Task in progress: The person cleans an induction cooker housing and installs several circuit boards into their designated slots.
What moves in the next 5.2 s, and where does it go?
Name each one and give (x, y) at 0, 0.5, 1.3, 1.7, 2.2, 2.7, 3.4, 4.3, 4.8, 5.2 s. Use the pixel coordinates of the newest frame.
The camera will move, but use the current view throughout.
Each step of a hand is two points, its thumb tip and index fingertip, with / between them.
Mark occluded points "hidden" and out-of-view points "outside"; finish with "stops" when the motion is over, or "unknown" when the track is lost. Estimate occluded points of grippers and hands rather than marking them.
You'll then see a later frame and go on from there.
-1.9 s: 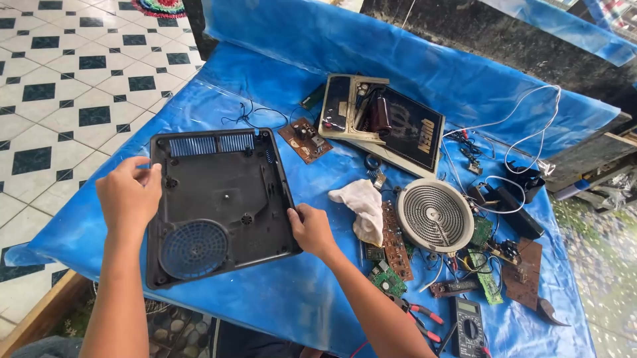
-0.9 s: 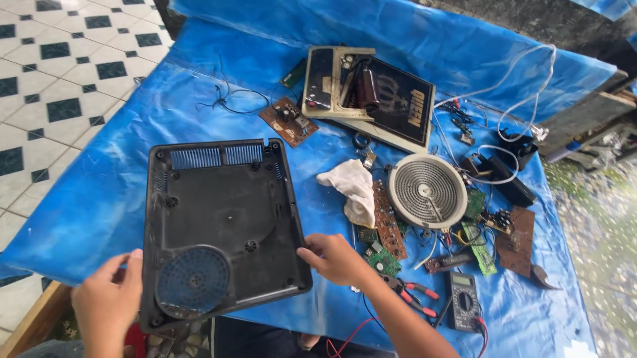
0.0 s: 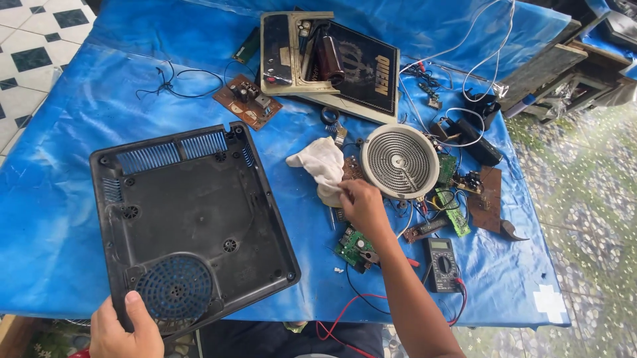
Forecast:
green circuit board with ports: (356, 249) (356, 249) (356, 249) (356, 249) (353, 246) (355, 240) (256, 257) (238, 266) (231, 277) (237, 275)
red-handled pliers: (410, 262) (401, 247) (390, 229) (398, 243) stops
right hand: (340, 195)/(337, 185) (352, 252)/(360, 225) (377, 223)/(378, 216) (354, 254)/(366, 238) (359, 256)/(364, 256) (369, 251)/(366, 251) (281, 250)/(280, 248) (251, 250)/(241, 254) (242, 262)/(233, 260) (237, 262)/(235, 256)

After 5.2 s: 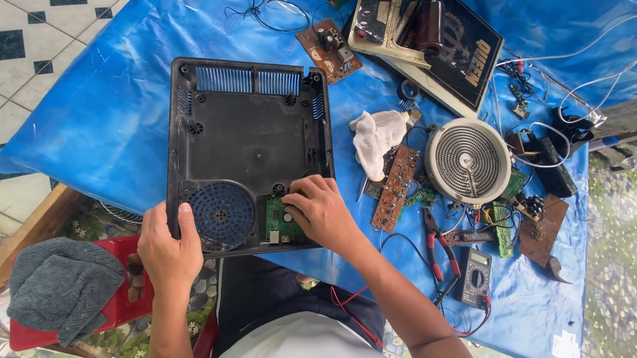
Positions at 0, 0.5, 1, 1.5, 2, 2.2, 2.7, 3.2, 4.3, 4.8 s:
small black plastic piece: hidden hidden hidden hidden hidden hidden hidden (347, 237) (519, 352) (522, 345)
left hand: (182, 208)/(178, 202) (182, 203)/(177, 204) (176, 211)/(155, 198) (250, 222)/(243, 211) (271, 228)/(277, 203) (271, 230)/(276, 206) (284, 229)/(275, 205) (280, 232)/(274, 206) (285, 267)/(292, 248) (286, 269)/(296, 250)
right hand: (285, 207)/(285, 201) (286, 205)/(288, 199) (291, 210)/(294, 192) (301, 213)/(303, 198) (300, 201)/(300, 196) (301, 201)/(301, 200) (304, 214)/(307, 219) (358, 242)/(353, 236) (526, 357)/outside (526, 344)/outside

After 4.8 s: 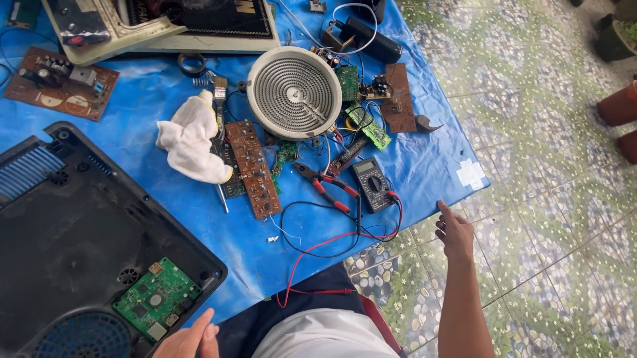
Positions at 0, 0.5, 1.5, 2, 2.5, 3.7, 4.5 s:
black plastic cooker housing: (75, 259) (75, 259) (62, 279) (64, 278) (66, 278) (59, 277) (61, 275)
green circuit board with ports: (155, 299) (155, 299) (156, 303) (157, 302) (155, 302) (153, 307) (143, 314)
small black plastic piece: (439, 204) (437, 207) (432, 215) stops
left hand: (210, 331)/(206, 306) (216, 331)/(216, 314) outside outside outside outside outside
right hand: (440, 202)/(443, 216) (418, 192)/(429, 190) (198, 311)/(171, 302) (200, 309)/(172, 300) (186, 329)/(168, 307) (148, 281)/(142, 284) (140, 284)/(133, 284)

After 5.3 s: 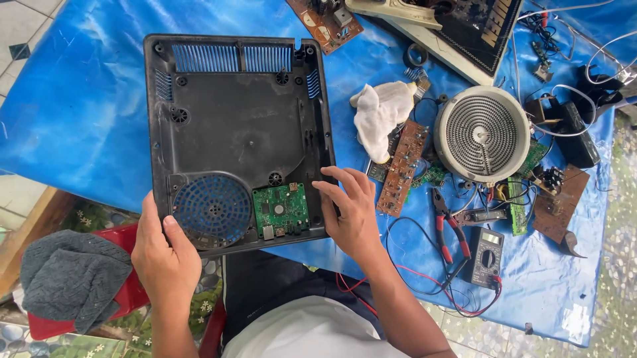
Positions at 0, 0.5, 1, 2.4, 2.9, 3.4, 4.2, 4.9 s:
black plastic cooker housing: (242, 144) (242, 144) (241, 143) (241, 143) (238, 147) (279, 153) (286, 143) (283, 143)
green circuit board with ports: (280, 210) (280, 211) (279, 211) (281, 210) (302, 214) stops
left hand: (166, 220)/(149, 193) (172, 217)/(147, 193) (173, 216)/(148, 194) (176, 215)/(151, 194) (166, 219)/(149, 193) (198, 212)/(187, 186) (202, 180)/(197, 160) (252, 218)/(257, 211)
right hand: (325, 192)/(315, 184) (302, 196)/(297, 184) (290, 195)/(289, 183) (296, 189)/(294, 180) (330, 196)/(342, 167) (358, 219)/(367, 195) (357, 221)/(370, 195) (390, 196)/(420, 180)

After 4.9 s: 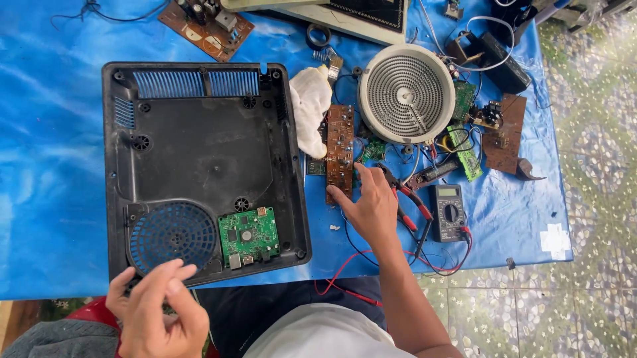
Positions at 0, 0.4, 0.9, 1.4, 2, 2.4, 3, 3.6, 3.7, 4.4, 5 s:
long brown circuit board: (339, 154) (345, 146) (409, 125) (365, 134) (357, 138) (265, 154) (182, 187) stops
left hand: (169, 275)/(176, 263) (125, 297)/(122, 279) (109, 282)/(104, 269) (199, 266)/(195, 247) (328, 236)/(329, 222) (202, 259)/(214, 240) (99, 286)/(81, 266) (112, 279)/(114, 259) stops
right hand: (332, 189)/(358, 162) (351, 177)/(362, 166) (410, 165)/(411, 153) (362, 175)/(367, 173) (346, 192)/(353, 180) (315, 186)/(305, 171) (221, 173)/(209, 162) (229, 181)/(211, 171) (229, 180)/(211, 170) (227, 179)/(207, 171) (249, 165)/(231, 155)

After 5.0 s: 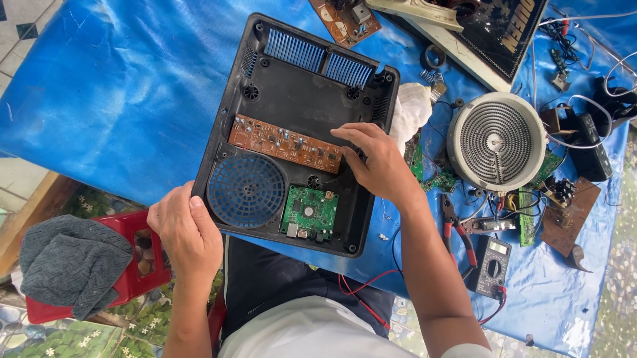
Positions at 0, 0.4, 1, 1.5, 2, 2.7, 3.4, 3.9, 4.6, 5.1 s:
right hand: (346, 148)/(335, 132) (313, 162)/(307, 141) (318, 165)/(312, 142) (324, 163)/(318, 143) (320, 161)/(313, 148) (326, 159)/(314, 145) (330, 161)/(317, 149) (333, 159)/(320, 145) stops

